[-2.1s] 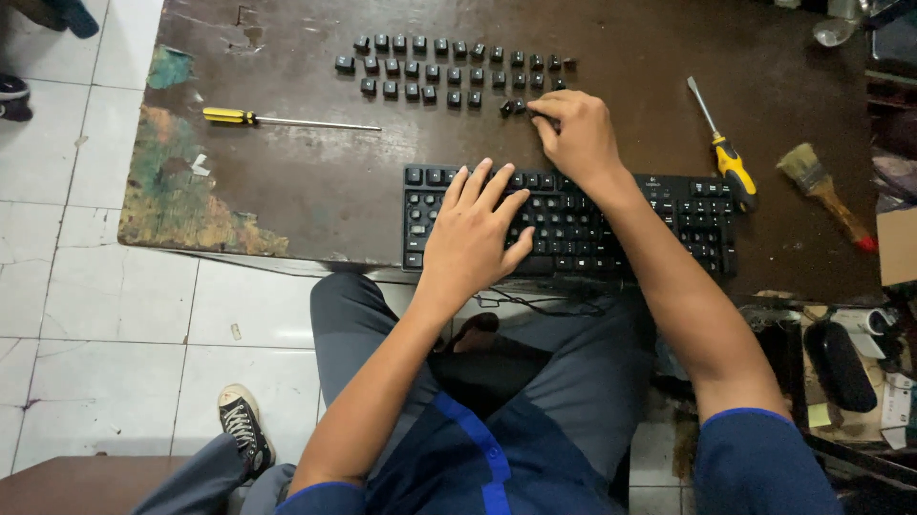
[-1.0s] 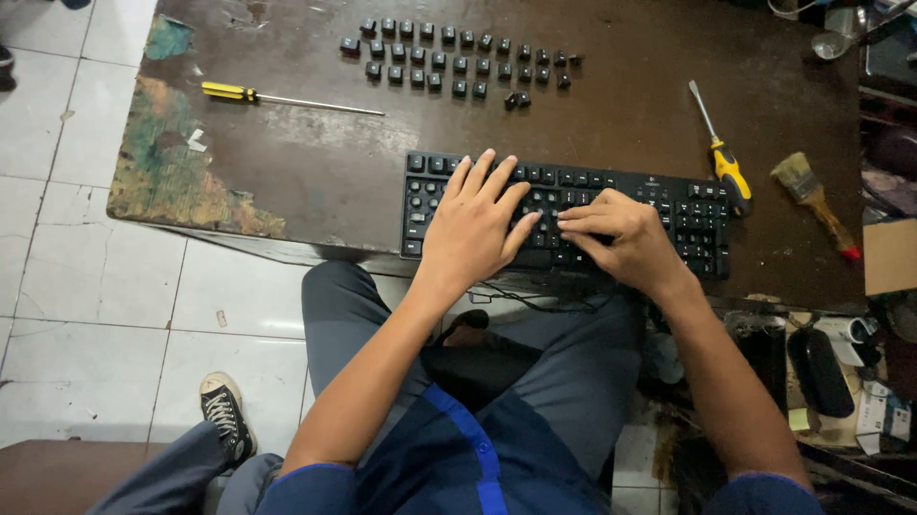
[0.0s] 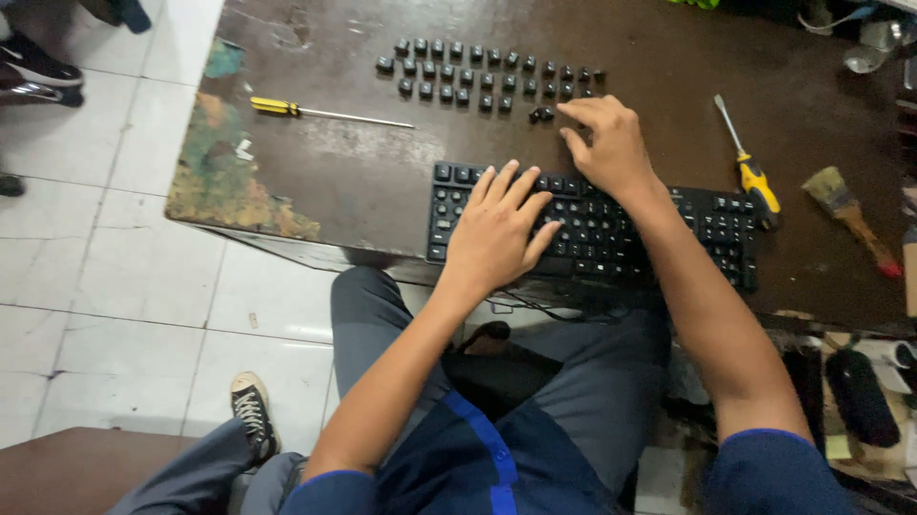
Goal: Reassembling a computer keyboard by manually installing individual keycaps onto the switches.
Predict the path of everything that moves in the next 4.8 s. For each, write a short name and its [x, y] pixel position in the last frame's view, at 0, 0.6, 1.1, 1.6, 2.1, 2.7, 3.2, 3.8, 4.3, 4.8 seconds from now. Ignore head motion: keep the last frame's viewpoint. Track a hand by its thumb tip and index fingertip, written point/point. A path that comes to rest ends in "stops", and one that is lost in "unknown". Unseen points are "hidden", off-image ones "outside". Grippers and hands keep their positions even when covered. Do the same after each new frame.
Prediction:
black keycap: [547, 113] [564, 140] [572, 147] [576, 154] [582, 164] [564, 232] [563, 234] hidden hidden hidden
black keycap: [534, 114] [534, 114] [534, 114] [534, 114] [534, 114] [534, 114] [534, 114] [534, 114] [527, 127] [547, 206]
left hand: [557, 229]/[548, 197] [555, 225]/[546, 195] [552, 228]/[548, 197] [551, 228]/[547, 197] [552, 220]/[548, 196] [555, 221]/[546, 196] [557, 224]/[547, 195] [553, 222]/[549, 196] [552, 221]/[546, 196] [536, 214]/[546, 192]
right hand: [564, 130]/[557, 109] [564, 143]/[560, 137] [579, 152]/[569, 145] [583, 164]/[576, 150] [588, 172]/[580, 159] [569, 241]/[564, 236] [568, 242]/[567, 237] [566, 148]/[561, 127] [526, 137]/[520, 116] [561, 217]/[555, 200]

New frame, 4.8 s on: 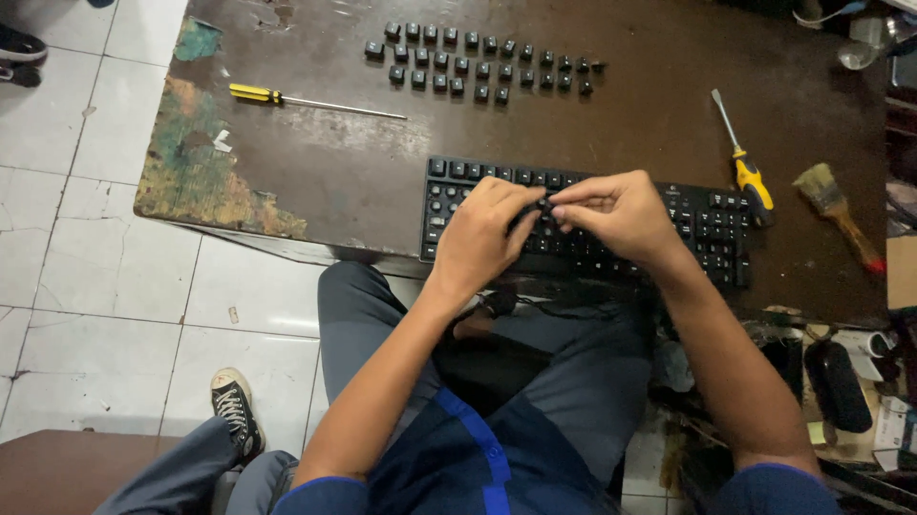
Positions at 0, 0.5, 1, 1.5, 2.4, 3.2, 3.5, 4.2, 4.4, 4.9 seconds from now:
black keycap: [546, 205] [547, 222] [551, 230] hidden hidden hidden hidden hidden hidden hidden
black keycap: [503, 94] [503, 94] [503, 94] [503, 94] [503, 94] [507, 109] [543, 188] [571, 191] [588, 186] [599, 190]
left hand: [536, 213]/[547, 191] [537, 226]/[542, 213] [537, 231]/[543, 224] [527, 215]/[541, 207] [496, 188]/[510, 181] [486, 189]/[502, 186] [487, 189]/[503, 187] [494, 192]/[510, 188] [537, 219]/[545, 211] [550, 249]/[545, 230]
right hand: [560, 216]/[554, 199] [556, 231]/[550, 207] [561, 235]/[555, 220] [558, 236]/[555, 225] [522, 114]/[518, 99] [508, 116]/[509, 95] [554, 201]/[545, 181] [575, 203]/[573, 181] [592, 201]/[591, 181] [598, 201]/[604, 185]

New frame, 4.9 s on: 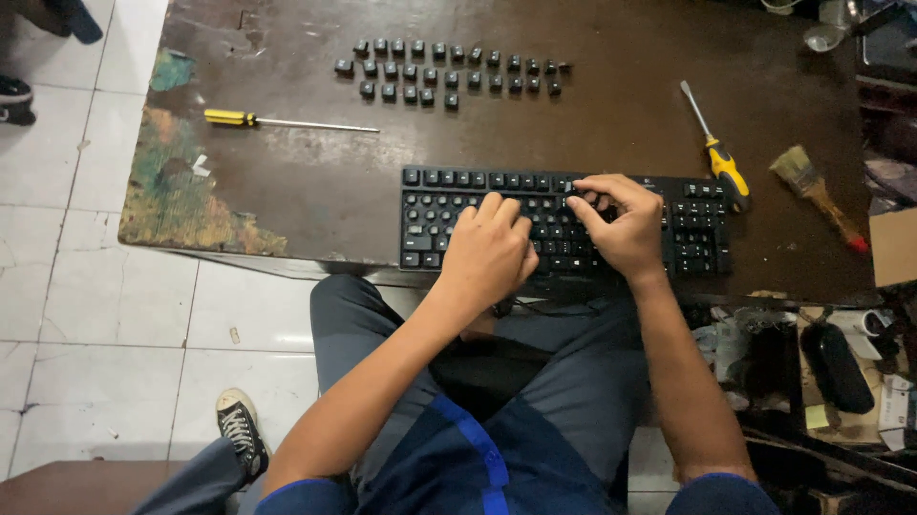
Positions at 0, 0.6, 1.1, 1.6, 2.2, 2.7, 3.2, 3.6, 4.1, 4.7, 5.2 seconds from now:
black keycap: [570, 187] [576, 188] [580, 189] [581, 189] [577, 191] [579, 190] [577, 189] [530, 223] [506, 229] [510, 234] [510, 240]
left hand: [528, 248]/[521, 230] [534, 239]/[523, 223] [531, 241]/[518, 222] [525, 244]/[522, 226] [522, 239]/[526, 229] [523, 240]/[526, 227] [509, 256]/[511, 241] [496, 259]/[498, 247] stops
right hand: [572, 198]/[576, 182] [575, 200]/[578, 187] [579, 199]/[580, 188] [579, 197]/[580, 187] [576, 199]/[577, 188] [578, 200]/[578, 188] [576, 200]/[576, 185] [533, 230]/[528, 219] [515, 233]/[507, 227] [515, 235]/[510, 232] [517, 246]/[510, 239]

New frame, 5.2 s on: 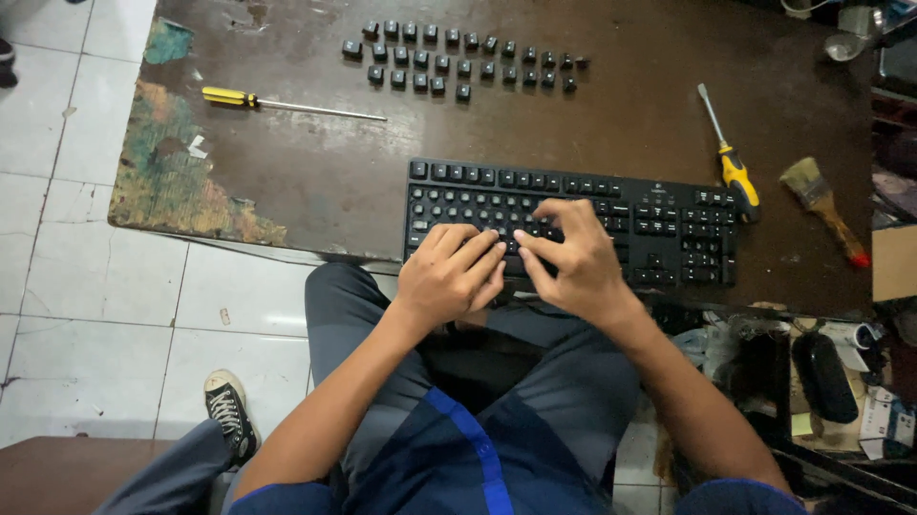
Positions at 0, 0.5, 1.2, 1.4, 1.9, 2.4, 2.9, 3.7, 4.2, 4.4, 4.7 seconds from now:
black keycap: [463, 93] [463, 93] [463, 94] [472, 97] [508, 230] [507, 236] [502, 243] hidden hidden hidden hidden
black keycap: [438, 86] [438, 86] [438, 86] [438, 86] [438, 86] [438, 86] [438, 86] [442, 96] [464, 119] [499, 228] [490, 234]
left hand: [501, 262]/[502, 248] [508, 251]/[517, 218] [449, 99]/[458, 111] [454, 113]/[456, 122] [501, 238]/[510, 233] [500, 239]/[510, 238] [500, 247]/[505, 242] [440, 99]/[449, 89] [450, 125]/[471, 110] [490, 235]/[500, 225] [481, 242]/[490, 235]
right hand: [523, 247]/[517, 239] [582, 198]/[575, 182] [597, 191]/[587, 186] stops

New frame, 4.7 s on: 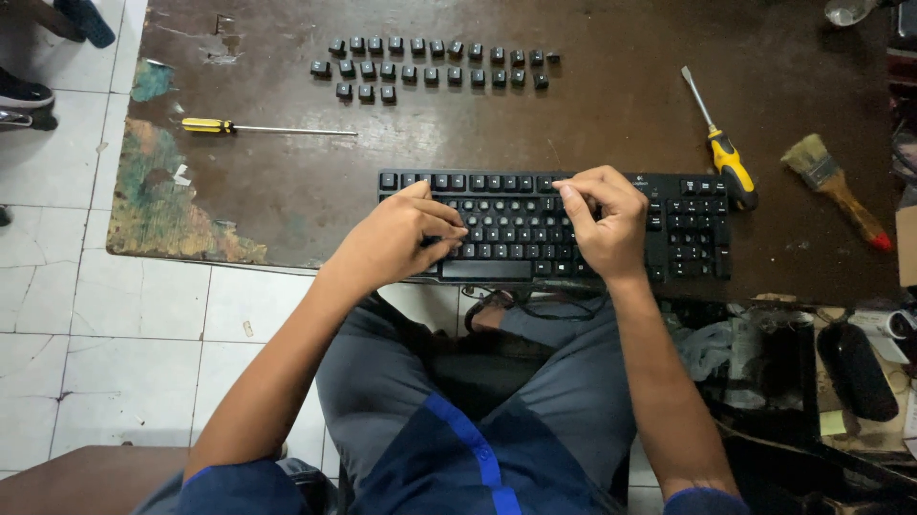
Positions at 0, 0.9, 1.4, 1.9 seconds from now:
left hand: [453, 247]/[461, 240] [456, 238]/[457, 226] [453, 232]/[455, 223] [471, 241]/[466, 220]

